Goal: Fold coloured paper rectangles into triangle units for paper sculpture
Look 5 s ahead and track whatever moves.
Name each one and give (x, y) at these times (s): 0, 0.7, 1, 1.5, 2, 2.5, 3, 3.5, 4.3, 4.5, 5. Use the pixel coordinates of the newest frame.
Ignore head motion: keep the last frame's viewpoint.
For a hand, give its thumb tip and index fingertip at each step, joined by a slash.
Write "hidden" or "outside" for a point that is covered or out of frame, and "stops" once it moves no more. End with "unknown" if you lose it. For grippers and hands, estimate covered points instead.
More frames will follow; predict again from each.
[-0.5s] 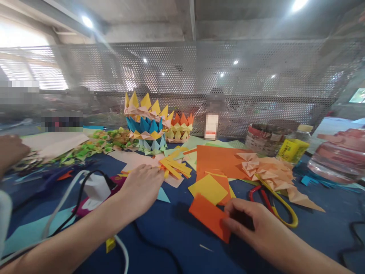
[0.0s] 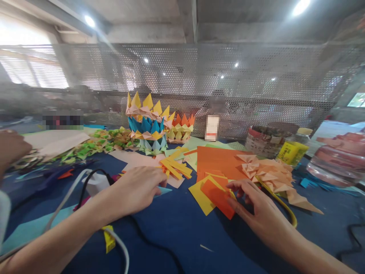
folded orange paper: (219, 198) hidden hidden hidden hidden hidden (232, 213) stops
light blue origami paper: (163, 190) (202, 214) (207, 199) (205, 210) (207, 218) (206, 228) (195, 204) (212, 219) (210, 213) (209, 209) (210, 208)
left hand: (156, 185)/(161, 189) (197, 214)/(194, 223) (201, 206)/(202, 207) (200, 196)/(201, 188) (199, 200)/(200, 207) (200, 206)/(201, 211) (190, 178)/(187, 177) (209, 207)/(200, 211) (205, 206)/(199, 204) (203, 192)/(196, 204) (206, 197)/(195, 203)
right hand: (231, 195)/(228, 190) (198, 206)/(208, 222) (209, 198)/(213, 212) (206, 206)/(219, 222) (208, 201)/(218, 219) (202, 227)/(207, 228) (207, 208)/(212, 221) (207, 202)/(208, 208) (214, 193)/(219, 210) (215, 191)/(222, 209) (216, 190)/(222, 206)

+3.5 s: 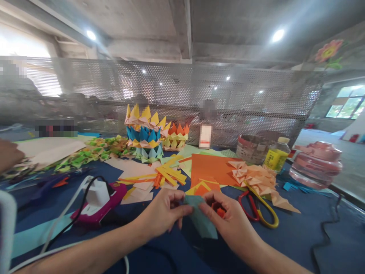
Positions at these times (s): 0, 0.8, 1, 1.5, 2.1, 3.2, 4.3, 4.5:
light blue origami paper: (201, 216) (199, 211) (198, 207) (200, 206) (198, 202) (190, 208) (198, 201) (200, 201)
left hand: (200, 207)/(192, 212) (196, 206)/(191, 206) (194, 194)/(188, 206) (197, 198)/(187, 205) (200, 212)/(195, 207) (189, 182)/(187, 200) (202, 201)/(191, 217) (200, 198)/(185, 218)
right hand: (198, 203)/(199, 209) (203, 195)/(209, 210) (205, 193)/(211, 209) (205, 192)/(211, 206) (206, 191)/(212, 205) (196, 211)/(210, 223) (211, 182)/(217, 201) (211, 181)/(216, 198)

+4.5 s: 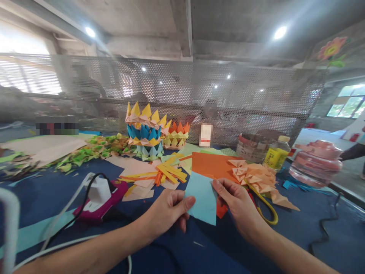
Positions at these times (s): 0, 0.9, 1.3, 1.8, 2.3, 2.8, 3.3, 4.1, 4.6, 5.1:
folded orange paper: (221, 207) (221, 207) (221, 207) (213, 201) (209, 203) (204, 209) (203, 220) (210, 213) (208, 215) (206, 216)
light blue origami paper: (201, 198) (147, 193) (146, 196) stops
left hand: (200, 195)/(186, 215) (204, 254)/(176, 266) (203, 248)/(174, 255) (196, 188)/(199, 185) (204, 195)/(200, 182) (196, 203)/(201, 190) (192, 206)/(199, 208) (194, 216)/(201, 222) (198, 223)/(199, 231) (202, 222)/(202, 229)
right hand: (212, 179)/(216, 196) (157, 175)/(158, 172) (210, 180)/(209, 183) (215, 199)/(222, 204) (217, 196)/(215, 204) (215, 201)/(209, 206) (210, 219)/(204, 230) (212, 219)/(208, 225) (211, 231)/(209, 236) (203, 221)/(209, 223)

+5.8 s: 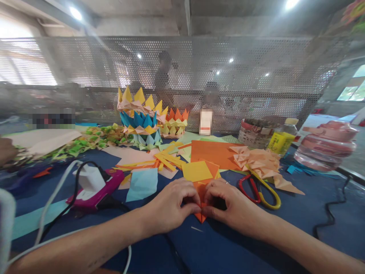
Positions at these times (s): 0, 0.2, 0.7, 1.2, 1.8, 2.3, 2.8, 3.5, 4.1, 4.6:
folded orange paper: (201, 204) (201, 204) (201, 203) (197, 197) (199, 199) (199, 200) (199, 199) (197, 198) (211, 218) (205, 205)
left hand: (199, 206)/(198, 210) (199, 208)/(197, 210) (199, 204)/(196, 208) (194, 228)/(199, 230) (203, 230)/(196, 238) (199, 247)/(201, 233) (199, 245)/(198, 236) (174, 191)/(201, 180) (192, 206)/(209, 214) (185, 210)/(193, 216)
right hand: (201, 208)/(210, 211) (200, 207)/(210, 211) (201, 209)/(210, 209) (200, 209)/(209, 203) (200, 208)/(207, 201) (206, 201)/(210, 200) (213, 189)/(210, 192) (211, 199)/(206, 172) (209, 188)/(206, 170) (233, 214)/(201, 197)

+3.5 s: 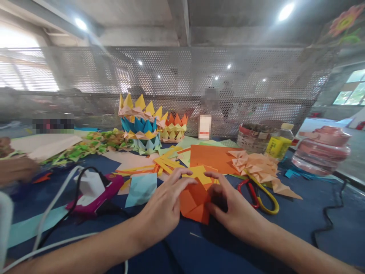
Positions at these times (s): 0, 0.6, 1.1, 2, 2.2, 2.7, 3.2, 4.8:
folded orange paper: (195, 202) (209, 223) (203, 210) (198, 211) (198, 211) (196, 213) (196, 213) (196, 208)
left hand: (173, 196)/(199, 185) (190, 211)/(207, 218) (184, 216)/(191, 221) (187, 215)/(194, 221) (188, 211)/(190, 219) (193, 211)/(195, 216) (195, 213)/(193, 216) (168, 239)/(200, 234)
right hand: (209, 204)/(204, 177) (207, 193)/(204, 175) (231, 218)/(199, 202) (207, 217)/(205, 224) (206, 218)/(207, 223) (199, 212)/(204, 216) (199, 214)/(203, 217) (207, 209)/(201, 204)

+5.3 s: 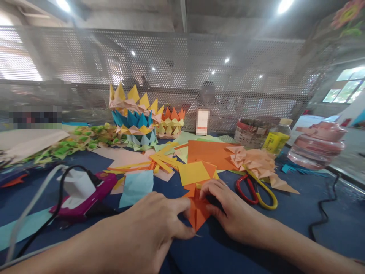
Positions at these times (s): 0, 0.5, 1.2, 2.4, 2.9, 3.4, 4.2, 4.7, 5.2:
folded orange paper: (197, 209) (197, 209) (200, 211) (201, 203) (199, 208) stops
left hand: (168, 232)/(192, 250) (185, 189)/(194, 186) (177, 198)/(205, 187) (193, 212)/(195, 216) (193, 218)/(192, 227) (190, 214)/(191, 225) (189, 212)/(192, 221) (191, 210)/(189, 220) (186, 212)/(186, 219)
right hand: (209, 204)/(204, 203) (203, 205)/(203, 195) (212, 200)/(208, 192) (216, 205)/(207, 212) (208, 214)/(212, 231) (207, 222)/(211, 228) (215, 213)/(216, 223) (208, 209)/(213, 219) (211, 211)/(215, 217)

